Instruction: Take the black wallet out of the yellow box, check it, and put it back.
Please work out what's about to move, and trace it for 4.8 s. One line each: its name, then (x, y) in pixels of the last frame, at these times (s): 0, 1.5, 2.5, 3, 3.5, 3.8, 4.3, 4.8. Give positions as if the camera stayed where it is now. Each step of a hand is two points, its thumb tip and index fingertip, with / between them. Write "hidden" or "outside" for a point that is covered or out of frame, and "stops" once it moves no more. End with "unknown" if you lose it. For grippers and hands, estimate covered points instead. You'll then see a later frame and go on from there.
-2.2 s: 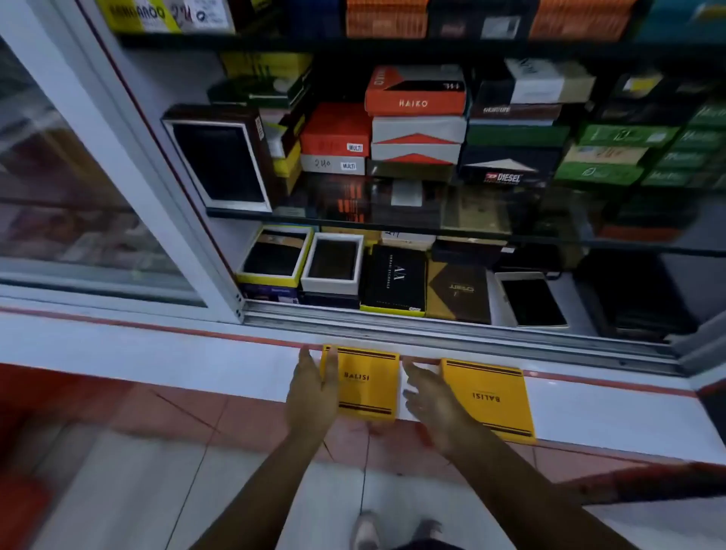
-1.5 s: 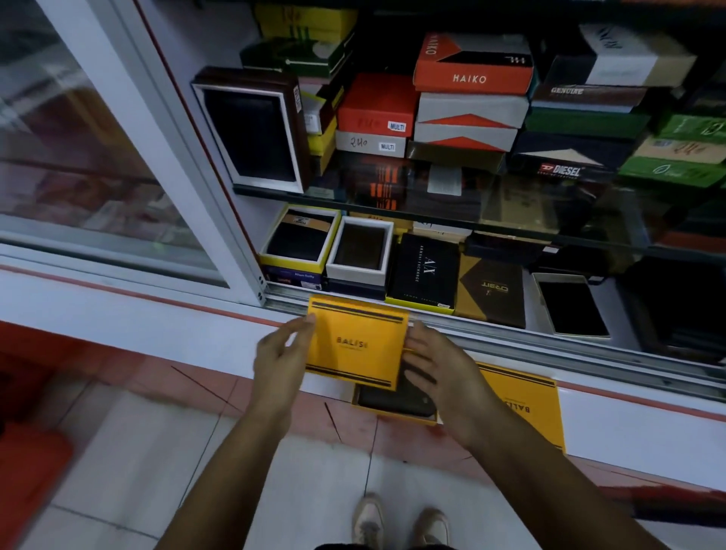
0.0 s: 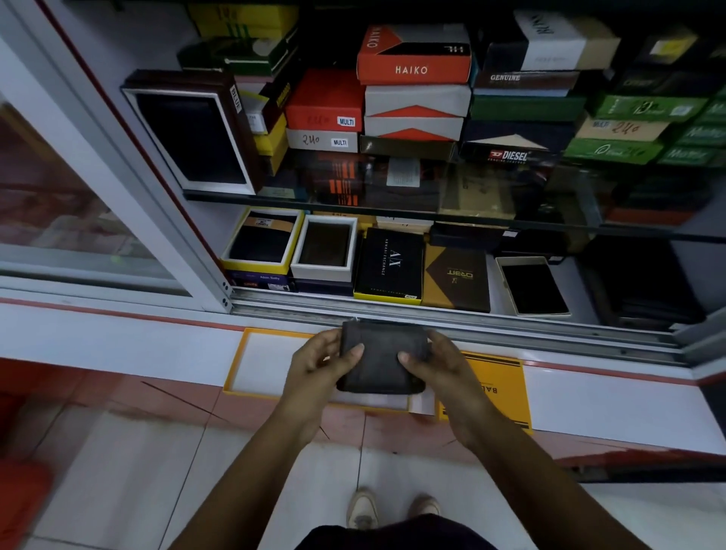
yellow box base: (374, 398) (374, 398) (374, 398) (374, 398) (351, 369) (272, 363) (276, 369) (398, 219)
black zip wallet: (383, 357) (376, 289) (370, 347) (374, 378) (353, 367) (277, 363) (282, 369) (395, 219)
left hand: (361, 351)/(356, 331) (312, 310)/(372, 346) (341, 335)/(344, 347) (349, 372)/(339, 390) (325, 361)/(314, 350) (260, 358)/(249, 358) (270, 365)/(245, 360) (377, 225)/(342, 201)
right hand: (403, 358)/(409, 335) (393, 347)/(387, 347) (387, 337)/(386, 307) (390, 382)/(399, 370) (378, 368)/(387, 349) (300, 369)/(306, 348) (309, 371)/(320, 358) (444, 221)/(456, 203)

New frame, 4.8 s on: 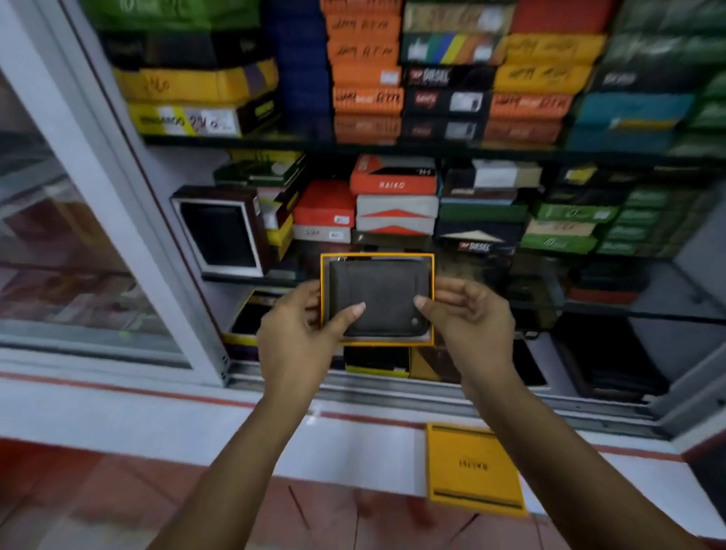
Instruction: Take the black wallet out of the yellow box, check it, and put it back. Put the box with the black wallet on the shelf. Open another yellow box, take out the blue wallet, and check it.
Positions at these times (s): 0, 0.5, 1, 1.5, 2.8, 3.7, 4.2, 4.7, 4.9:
yellow box base: (378, 299) (416, 228) stops
black zip wallet: (378, 299) (415, 230) stops
yellow Balisi box lid: (473, 466) (473, 466) (473, 466) (475, 461) (385, 454) (447, 449) stops
blue zip wallet: hidden hidden hidden hidden (477, 469) (481, 460) (484, 426) (460, 424) (432, 418)
left hand: (362, 304)/(335, 286) (401, 233)/(380, 220) (437, 313)/(397, 271) (446, 451)/(440, 458) (367, 452)/(346, 439) (464, 452)/(455, 452) (435, 413)/(439, 413) (429, 418)/(429, 413) (430, 416)/(414, 403)
right hand: (417, 301)/(426, 287) (437, 237)/(447, 218) (449, 314)/(476, 275) (496, 466)/(519, 459) (406, 434)/(400, 438) (510, 476)/(503, 479) (505, 443)/(505, 413) (447, 428)/(441, 409) (431, 408)/(425, 411)

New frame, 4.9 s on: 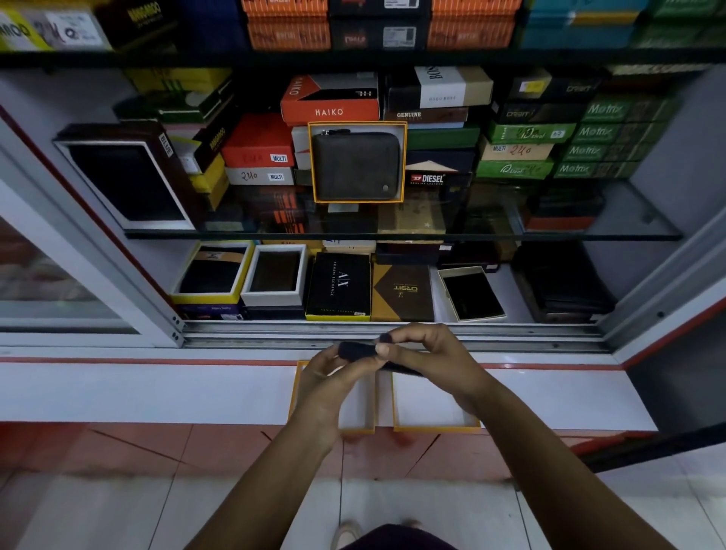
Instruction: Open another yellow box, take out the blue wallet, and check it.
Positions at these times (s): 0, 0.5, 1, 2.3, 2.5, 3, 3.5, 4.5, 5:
blue zip wallet: (380, 356) (371, 317) (373, 309) (318, 280) (326, 280) (357, 280) (360, 279) (389, 294) (380, 302)
left hand: (381, 354)/(367, 343) (318, 321)/(348, 347) (323, 317)/(369, 351) (294, 299)/(360, 318) (300, 305)/(368, 320) (308, 306)/(370, 326) (316, 306)/(381, 332) (346, 308)/(410, 346) (328, 302)/(357, 321)
right hand: (381, 347)/(376, 350) (424, 317)/(421, 318) (382, 359)/(379, 365) (391, 302)/(384, 299) (384, 311)/(385, 306) (386, 315)/(392, 301) (393, 320)/(391, 325) (448, 299)/(434, 286) (437, 309)/(432, 307)

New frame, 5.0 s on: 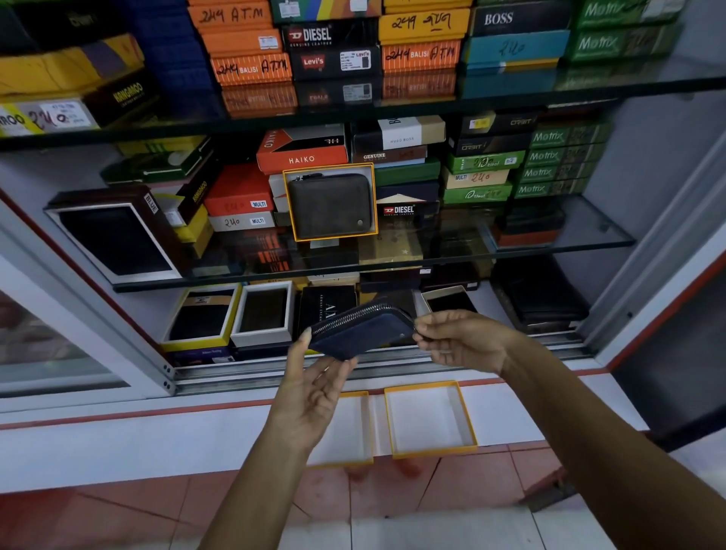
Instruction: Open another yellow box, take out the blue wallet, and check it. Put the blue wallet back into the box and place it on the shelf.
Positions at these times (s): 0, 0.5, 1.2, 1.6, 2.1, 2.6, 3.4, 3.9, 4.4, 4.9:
yellow box base: (430, 420) (430, 420) (430, 420) (430, 420) (430, 420) (430, 420) (367, 409) (316, 428) (410, 294) (449, 182)
blue zip wallet: (362, 330) (349, 328) (345, 334) (351, 341) (349, 358) (429, 407) (371, 413) (328, 428) (414, 299) (438, 201)
left hand: (312, 336)/(344, 351) (301, 331)/(342, 361) (295, 339)/(337, 365) (315, 337)/(329, 356) (349, 352)/(354, 354) (406, 390)/(406, 420) (351, 411)/(332, 398) (315, 425)/(299, 434) (395, 303)/(374, 290) (424, 209)/(406, 191)
right hand: (418, 332)/(412, 330) (412, 319)/(401, 315) (401, 323)/(401, 331) (395, 315)/(397, 328) (352, 353)/(350, 357) (443, 403)/(457, 388) (399, 428)/(405, 400) (353, 436)/(362, 421) (455, 292)/(459, 273) (463, 213)/(476, 186)

